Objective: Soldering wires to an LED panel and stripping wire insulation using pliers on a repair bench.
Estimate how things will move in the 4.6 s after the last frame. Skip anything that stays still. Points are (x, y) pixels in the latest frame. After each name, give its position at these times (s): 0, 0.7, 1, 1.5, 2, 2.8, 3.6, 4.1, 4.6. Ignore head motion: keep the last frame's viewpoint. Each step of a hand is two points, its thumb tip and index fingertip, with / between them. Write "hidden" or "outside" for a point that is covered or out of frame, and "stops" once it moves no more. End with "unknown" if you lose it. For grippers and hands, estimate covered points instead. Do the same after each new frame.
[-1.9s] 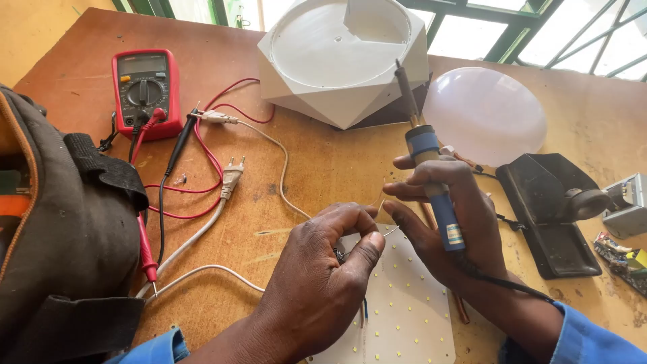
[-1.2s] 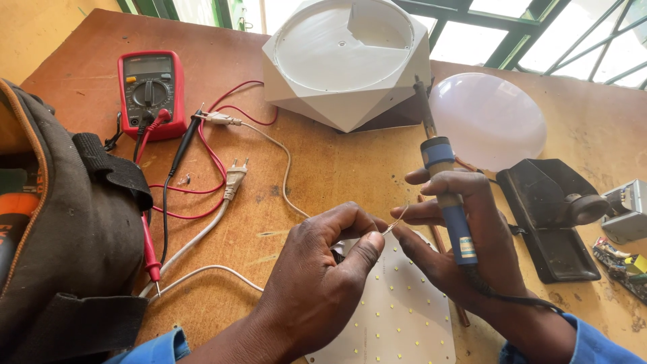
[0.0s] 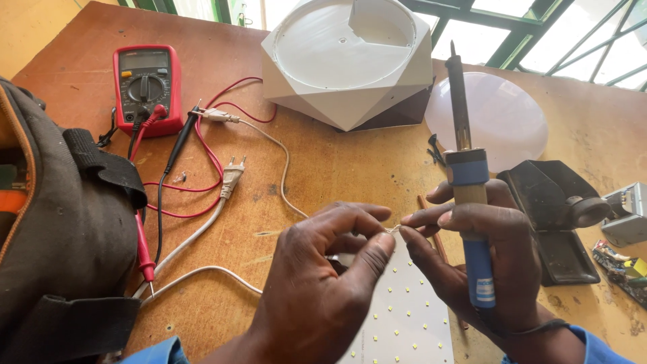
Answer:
blue soldering iron: (468, 172) (497, 148) (497, 150) (484, 146) (465, 156) (496, 154) (524, 199) (534, 268) (508, 276)
small green LED driver board with thin wires: (338, 264) (360, 241) (371, 234) (362, 228) (355, 221) (363, 241) (349, 229) (350, 223) (350, 223)
left hand: (394, 238)/(393, 255) (409, 226)/(412, 233) (417, 222)/(423, 229) (406, 219)/(410, 229) (395, 213)/(401, 222) (415, 229)/(418, 234) (395, 228)/(396, 239) (383, 227)/(388, 237) (383, 229)/(387, 236)
right hand: (403, 233)/(453, 221) (419, 205)/(477, 186) (418, 204)/(477, 192) (413, 218)/(473, 181) (408, 224)/(429, 208) (415, 213)/(479, 199) (552, 232)/(554, 176) (575, 291)/(559, 248) (551, 295)/(526, 261)

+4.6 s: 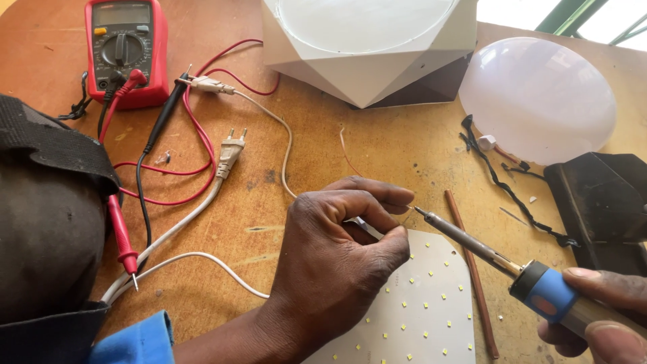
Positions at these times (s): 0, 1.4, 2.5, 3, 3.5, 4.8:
blue soldering iron: (546, 291) (551, 285) (556, 284) (560, 283) (605, 261) (528, 115)
small green LED driver board with thin wires: (358, 226) (359, 228) (356, 228) (358, 228) (359, 232) (383, 284)
left hand: (399, 237)/(404, 248) (399, 238)/(403, 247) (396, 235)/(402, 246) (398, 238)/(400, 249) (397, 239)/(405, 251) (408, 285)/(403, 305)
right hand: (603, 322)/(570, 275) (615, 313)/(570, 268) (618, 304)/(578, 266) (619, 306)/(579, 264) (612, 273)/(589, 248) (456, 190)/(516, 161)

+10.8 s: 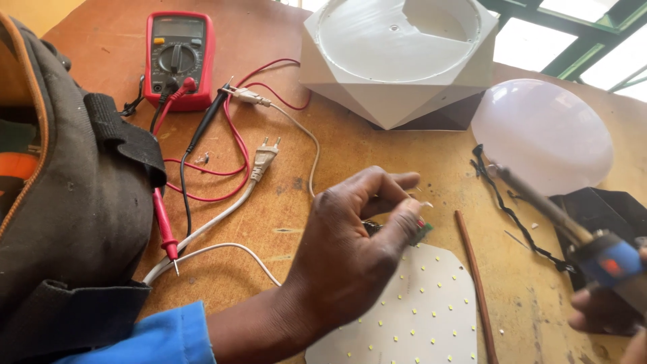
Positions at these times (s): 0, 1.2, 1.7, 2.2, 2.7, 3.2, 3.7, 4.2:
blue soldering iron: (609, 261) (614, 237) (478, 320) (503, 295) (507, 300) (479, 319) (477, 305) (466, 303)
small green LED driver board with thin wires: (412, 231) (419, 270) hidden hidden hidden outside outside outside
left hand: (418, 208)/(406, 219) (473, 235)/(460, 240) outside outside outside outside outside outside
right hand: outside/(619, 255) (621, 292)/(609, 248) outside/(472, 351) outside/(490, 315) outside/(499, 329) outside/(488, 339) outside/(480, 330) outside/(466, 332)

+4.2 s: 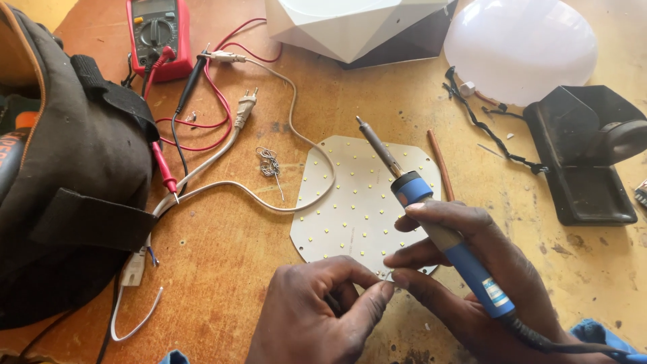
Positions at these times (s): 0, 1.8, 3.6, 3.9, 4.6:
blue soldering iron: (413, 192) (515, 304) hidden hidden hidden
left hand: (390, 289)/(386, 303) (381, 293)/(373, 306) (375, 299)/(374, 306) (376, 301)/(375, 306) (375, 296)/(373, 303)
right hand: (399, 282)/(413, 214) (554, 322)/(521, 280) unknown

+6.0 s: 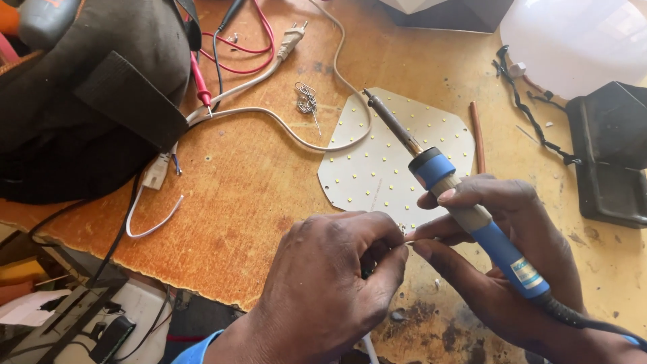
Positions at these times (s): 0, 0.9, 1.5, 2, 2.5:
blue soldering iron: (434, 170) (433, 176) (436, 173) (432, 176) (477, 223)
left hand: (405, 252)/(396, 259) (405, 249)/(406, 253) (404, 252)/(406, 257) (405, 249)/(403, 256) (396, 239)/(391, 252)
right hand: (422, 254)/(455, 204) (425, 250)/(449, 205) (428, 251)/(453, 202) (430, 246)/(447, 207) (535, 263)/(509, 224)

